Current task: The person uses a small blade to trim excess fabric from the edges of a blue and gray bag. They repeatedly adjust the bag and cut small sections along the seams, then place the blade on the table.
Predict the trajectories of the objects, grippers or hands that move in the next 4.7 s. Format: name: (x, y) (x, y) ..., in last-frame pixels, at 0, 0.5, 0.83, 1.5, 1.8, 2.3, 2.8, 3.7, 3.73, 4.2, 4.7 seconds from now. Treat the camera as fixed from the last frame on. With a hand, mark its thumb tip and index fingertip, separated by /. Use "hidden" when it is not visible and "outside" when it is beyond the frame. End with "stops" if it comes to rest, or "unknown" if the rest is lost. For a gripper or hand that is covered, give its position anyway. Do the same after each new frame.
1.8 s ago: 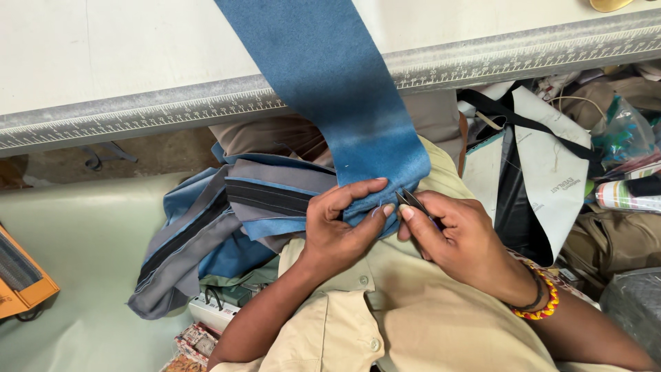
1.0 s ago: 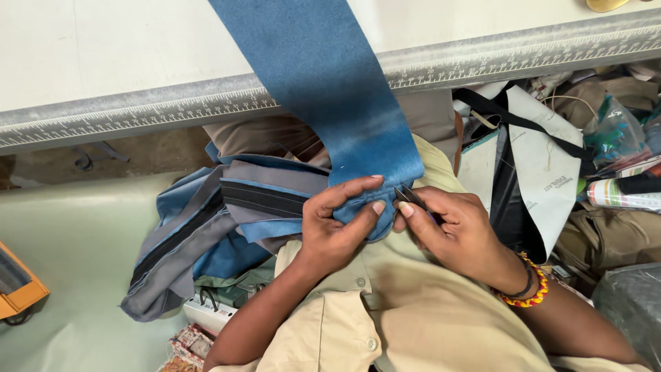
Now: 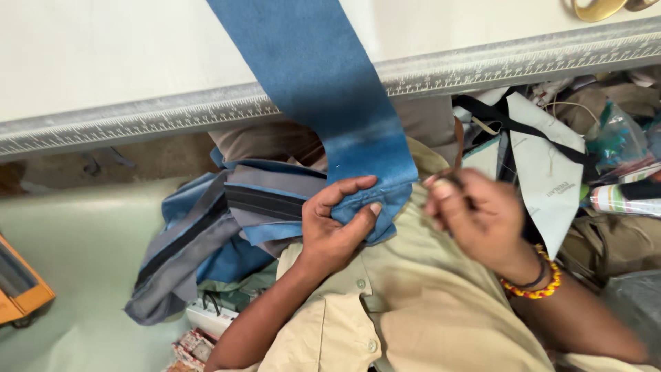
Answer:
blue and gray fabric bag with black zipper: (277, 204) (279, 202) (279, 203) (278, 203) (278, 203) (282, 203) (280, 202) (205, 251) (200, 255) (174, 276) (132, 296)
purple-handled thread snips: (454, 187) (418, 201) (419, 200) (426, 201) (424, 198) (423, 196) (491, 182) outside outside outside outside
left hand: (375, 207)/(373, 184) (373, 207)/(374, 182) (374, 207)/(375, 183) (371, 204)/(368, 180) (371, 205)/(370, 180) (373, 206)/(372, 181) (373, 203)/(367, 175) (351, 226)/(286, 169) (349, 229)/(283, 174) (315, 274)/(281, 195) (184, 265)/(153, 276)
right hand: (445, 183)/(433, 183) (406, 209)/(400, 215) (407, 207)/(401, 216) (415, 205)/(408, 207) (411, 203)/(404, 209) (411, 202)/(406, 211) (481, 164)/(471, 166) outside outside (348, 209)/(289, 221) (345, 316)/(325, 306)

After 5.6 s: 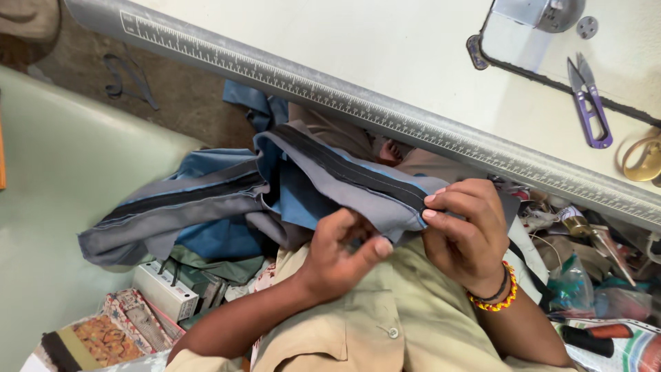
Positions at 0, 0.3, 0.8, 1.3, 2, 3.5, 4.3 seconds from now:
blue and gray fabric bag with black zipper: (284, 186) (287, 184) (289, 183) (284, 179) (274, 183) (283, 180) (297, 183)
left hand: (388, 249)/(382, 231) (385, 222)/(389, 232) (396, 234)/(384, 242) (393, 232)/(381, 240) (380, 221)/(369, 233) (344, 211)/(332, 216) (401, 191)/(400, 175)
right hand: (429, 208)/(434, 211) (424, 219)/(427, 210) (406, 245)/(411, 238) (414, 251)/(412, 238) (436, 232)/(442, 218) (474, 229)/(473, 209) (448, 192)/(462, 158)

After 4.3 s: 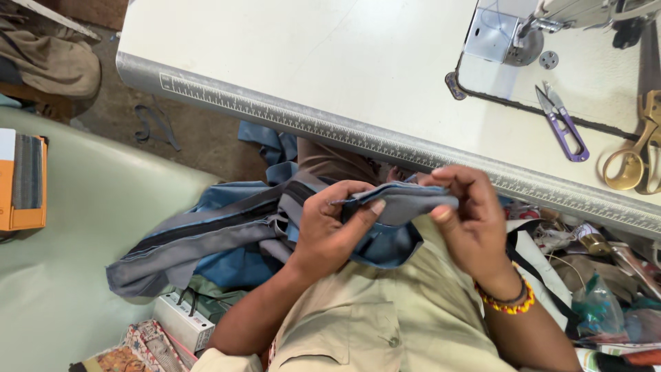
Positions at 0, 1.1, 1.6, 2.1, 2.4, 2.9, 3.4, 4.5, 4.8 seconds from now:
blue and gray fabric bag with black zipper: (291, 207) (298, 202) (294, 199) (298, 200) (303, 196) (303, 196) (300, 199) (288, 200) (288, 195)
purple-handled thread snips: (562, 122) (562, 122) (562, 122) (562, 122) (562, 122) (562, 122) (562, 122) (571, 111) (521, 175)
left hand: (383, 208)/(382, 194) (383, 213)/(385, 208) (367, 198)/(373, 198) (370, 199)/(377, 195) (369, 202)/(379, 196) (374, 205)/(380, 201) (384, 211)/(381, 190) (366, 173)/(366, 174) (369, 175)/(366, 169)
right hand: (425, 207)/(434, 176) (400, 215)/(413, 204) (413, 237)/(412, 228) (404, 224)/(405, 224) (429, 195)/(443, 186) (448, 189)/(458, 184) (409, 196)/(413, 186) (577, 118)/(580, 122) (523, 175)/(518, 170)

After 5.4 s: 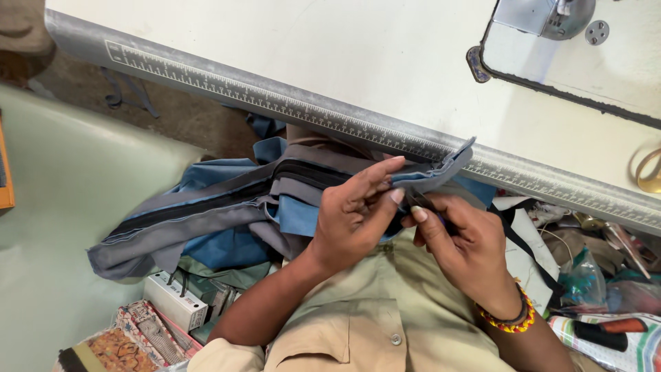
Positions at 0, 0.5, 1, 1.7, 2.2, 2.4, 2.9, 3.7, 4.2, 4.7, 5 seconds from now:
blue and gray fabric bag with black zipper: (287, 188) (290, 188) (286, 191) (274, 195) (272, 191) (279, 191) (280, 191) (279, 191) (275, 186) (285, 188) (296, 189)
purple-handled thread snips: (428, 209) (431, 206) (427, 211) (422, 216) (435, 227) (440, 231) (417, 232) (421, 233) (565, 302) (421, 230) (429, 231)
left hand: (397, 197)/(398, 159) (396, 195)/(396, 156) (400, 197)/(409, 167) (399, 202)/(401, 195) (373, 196)/(381, 190) (388, 207)/(391, 199) (397, 216)/(398, 203) (395, 217)/(400, 212) (382, 216)/(391, 208) (396, 212)/(399, 206) (398, 216)/(403, 212)
right hand: (419, 212)/(415, 208) (421, 210)/(416, 206) (420, 210)/(422, 214) (418, 218)/(419, 222) (495, 228)/(488, 220) (435, 235)/(423, 228) (415, 238)/(402, 233) (416, 238)/(405, 232) (442, 239)/(435, 234) (416, 236)/(405, 241) (415, 235)/(404, 244)

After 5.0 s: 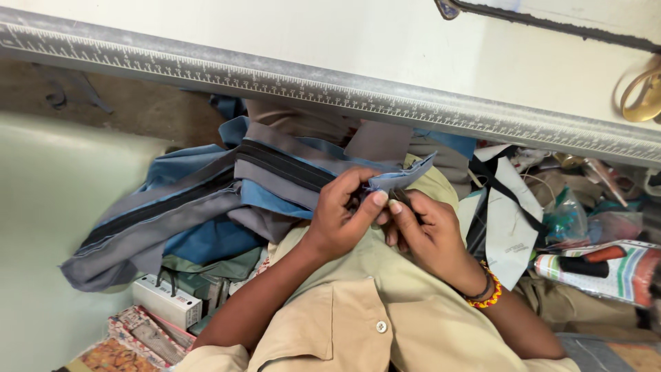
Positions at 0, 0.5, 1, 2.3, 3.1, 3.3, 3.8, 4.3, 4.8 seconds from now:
left hand: (374, 190)/(379, 185) (376, 189)/(383, 194) (378, 188)/(379, 203) (370, 184)/(364, 201) (374, 180)/(385, 181) (375, 180)/(386, 181) (376, 180)/(388, 182) (384, 180)/(393, 190) (379, 178)/(385, 193)
right hand: (395, 207)/(385, 219) (392, 208)/(387, 218) (390, 207)/(387, 218) (484, 193)/(465, 193) (399, 197)/(388, 204) (396, 198)/(389, 209) (396, 197)/(388, 209) (404, 196)/(396, 199) (393, 201)/(391, 205)

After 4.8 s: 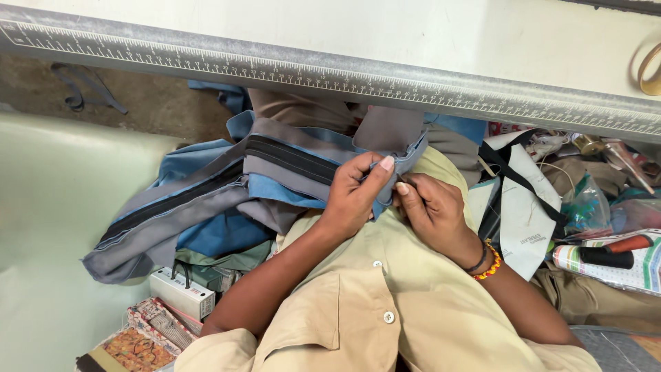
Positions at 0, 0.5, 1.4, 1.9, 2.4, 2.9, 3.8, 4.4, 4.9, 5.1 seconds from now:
blue and gray fabric bag with black zipper: (260, 173) (267, 169) (272, 169) stops
purple-handled thread snips: (407, 183) (428, 182) (413, 181) (411, 182) (423, 182) stops
right hand: (402, 187)/(400, 191) (429, 181)/(419, 185) (405, 186)/(406, 198) (404, 187)/(405, 196) (423, 182)/(415, 192) (408, 185)/(408, 198) (408, 183)/(411, 198) (408, 184)/(413, 198) (408, 185)/(410, 195) (412, 183)/(408, 195)

